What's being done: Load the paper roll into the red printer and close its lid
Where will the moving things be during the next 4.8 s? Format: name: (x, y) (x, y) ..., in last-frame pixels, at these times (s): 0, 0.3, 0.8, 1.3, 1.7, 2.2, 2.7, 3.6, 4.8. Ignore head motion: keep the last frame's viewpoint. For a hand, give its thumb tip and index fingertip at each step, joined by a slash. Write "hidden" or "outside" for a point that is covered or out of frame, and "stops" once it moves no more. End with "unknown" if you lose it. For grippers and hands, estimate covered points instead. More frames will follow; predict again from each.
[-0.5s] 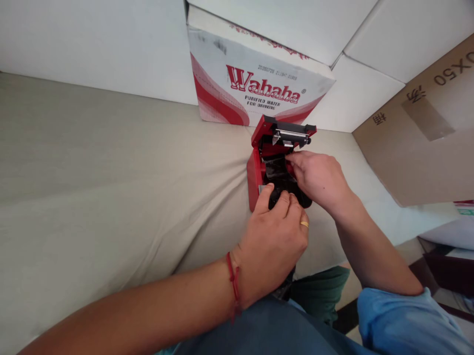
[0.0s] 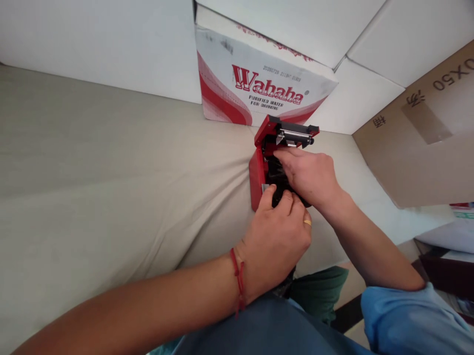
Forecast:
red printer with black lid: (276, 166) (276, 166) (276, 166) (276, 166) (276, 166) (282, 176) (280, 174) (279, 179) (273, 169)
left hand: (300, 221)/(301, 208) (302, 224)/(303, 207) (304, 223)/(303, 206) (304, 227)/(304, 207) (307, 237)/(305, 217) (308, 243)/(307, 218) (306, 233)/(305, 214) (275, 187)/(260, 134) (240, 158)/(233, 162)
right hand: (284, 160)/(273, 156) (279, 158)/(269, 156) (281, 162)/(277, 160) (279, 162)/(275, 162) (328, 129)/(315, 121) (307, 147)/(295, 146) (298, 188)/(288, 176) (309, 211)/(300, 201) (276, 164)/(271, 171)

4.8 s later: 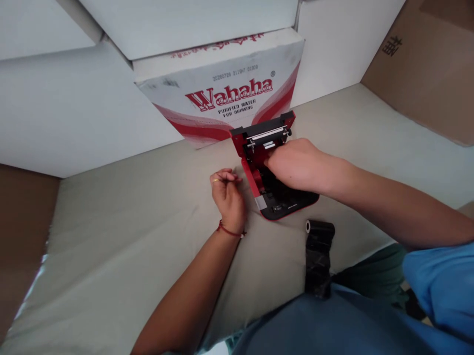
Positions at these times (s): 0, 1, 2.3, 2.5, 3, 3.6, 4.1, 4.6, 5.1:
red printer with black lid: (268, 173) (268, 173) (268, 173) (268, 173) (268, 173) (273, 175) (274, 173) (276, 178) (273, 173)
black paper roll: (271, 176) (330, 184) stops
black paper roll: (320, 229) (320, 229) (270, 165) (270, 167) (272, 175) stops
left hand: (234, 174)/(230, 180) (228, 165)/(233, 179) (308, 220)/(309, 207) (307, 223)/(306, 204) (308, 231)/(308, 207) (309, 229)/(307, 207) (316, 232)/(312, 211) (262, 189)/(233, 141) (266, 200)/(235, 150)
right hand: (271, 164)/(271, 172) (335, 196)/(325, 193) (272, 165)/(262, 156) (270, 164)/(263, 161) (288, 109)/(280, 109) (285, 163)/(274, 163) (302, 188)/(280, 183) (316, 222)/(300, 208) (319, 220)/(301, 206)

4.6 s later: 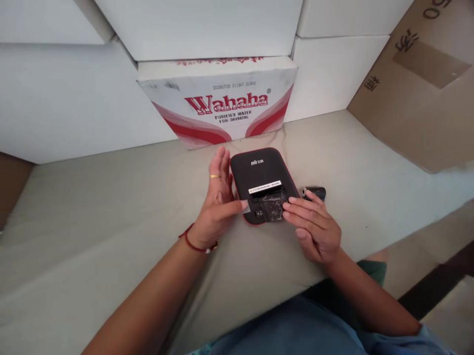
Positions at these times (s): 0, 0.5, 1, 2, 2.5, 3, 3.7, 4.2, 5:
black paper roll: (314, 193) (314, 193) (314, 193) (314, 193) (318, 191) (270, 172) (260, 178) stops
black paper roll: (260, 182) (260, 182) (260, 182) (311, 242) (292, 232) stops
left hand: (247, 192)/(225, 146) (250, 204)/(226, 154) (246, 202)/(225, 154) (246, 200)/(230, 151) (247, 200)/(230, 152) (246, 195)/(226, 156) (274, 222)/(284, 208) (271, 220)/(283, 217) (269, 220)/(278, 214)
right hand: (296, 230)/(281, 213) (299, 227)/(282, 212) (269, 173)/(269, 182) (322, 249)/(308, 244) (320, 198)/(310, 192) (274, 176)/(263, 168) (256, 153)/(255, 154) (262, 130)/(260, 143) (281, 187)/(266, 180)

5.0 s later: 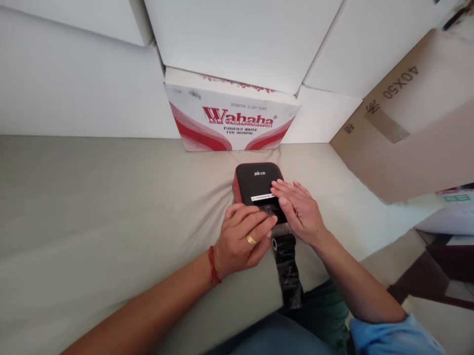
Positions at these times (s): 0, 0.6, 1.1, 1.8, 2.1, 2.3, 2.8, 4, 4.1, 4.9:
black paper roll: (259, 190) (259, 190) (259, 190) (262, 188) (275, 192) (318, 194) (301, 230) stops
black paper roll: (284, 243) (284, 243) (284, 243) (284, 243) (284, 243) (284, 243) (283, 245) (258, 182) (258, 182) (259, 191)
left hand: (268, 230)/(279, 224) (250, 211)/(231, 168) (244, 201)/(233, 169) (234, 187)/(232, 180) (233, 186)/(232, 180) (232, 186)/(232, 180) (233, 187)/(234, 182) (235, 188)/(235, 183) (235, 188)/(235, 183) (277, 235)/(284, 229)
right hand: (280, 200)/(267, 193) (285, 233)/(274, 221) (287, 194)/(276, 195) (263, 189)/(259, 183) (279, 198)/(278, 194) (317, 203)/(315, 202) (290, 242)/(280, 236) (261, 183)/(257, 175) (260, 183)/(257, 176) (303, 145)/(296, 144)

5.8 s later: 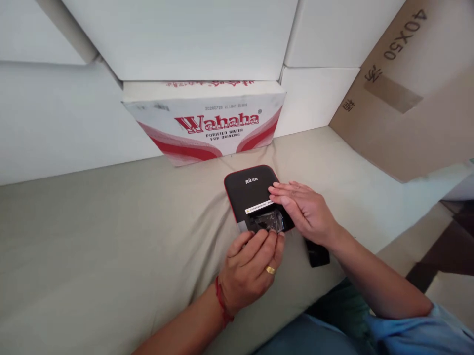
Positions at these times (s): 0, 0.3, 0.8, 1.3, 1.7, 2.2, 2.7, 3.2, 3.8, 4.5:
black paper roll: (316, 247) (316, 247) (316, 247) (316, 247) (316, 247) (316, 247) (316, 247) (361, 238) (255, 189) (254, 198)
black paper roll: (254, 197) (254, 197) (254, 197) (254, 197) (258, 194) (307, 189) (296, 234) stops
left hand: (272, 245)/(286, 235) (257, 241)/(259, 224) (241, 216)/(219, 177) (234, 212)/(219, 179) (228, 199)/(227, 186) (226, 197)/(227, 187) (228, 196)/(227, 186) (228, 196)/(229, 187) (278, 254)/(289, 239) (272, 243)/(284, 232)
right hand: (281, 195)/(265, 198) (288, 231)/(270, 225) (292, 237)/(274, 226) (287, 204)/(271, 208) (264, 196)/(253, 190) (312, 200)/(300, 184) (311, 193)/(302, 188) (362, 238)/(348, 224) (264, 190)/(253, 181) (267, 175)/(262, 174)

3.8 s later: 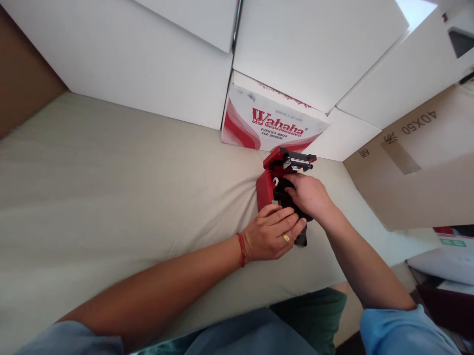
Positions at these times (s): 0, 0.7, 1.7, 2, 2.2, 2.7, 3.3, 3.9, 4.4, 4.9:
red printer with black lid: (280, 185) (280, 185) (290, 188) (293, 188) (293, 191) (292, 193) (287, 187) stops
black paper roll: (284, 184) (283, 190) (283, 190) (283, 190) (283, 190) (283, 190) (283, 190) (282, 189) (335, 224) (326, 238)
black paper roll: (301, 238) (301, 238) (301, 238) (301, 238) (301, 238) (301, 238) (301, 238) (301, 238) (301, 238) (306, 225)
left hand: (294, 235)/(308, 225) (290, 226)/(306, 219) (292, 231)/(304, 231) (294, 229)/(306, 227) (288, 225)/(305, 212) (278, 205)/(267, 164) (270, 194)/(261, 163) (268, 186)/(263, 174) stops
right hand: (289, 188)/(280, 179) (306, 175)/(298, 174) (311, 193)/(291, 193) (313, 199)/(296, 192) (314, 219)/(299, 209) (325, 224)/(307, 213) (305, 188)/(298, 193) (286, 191)/(281, 186) (335, 229)/(331, 226) (305, 216)/(299, 213)

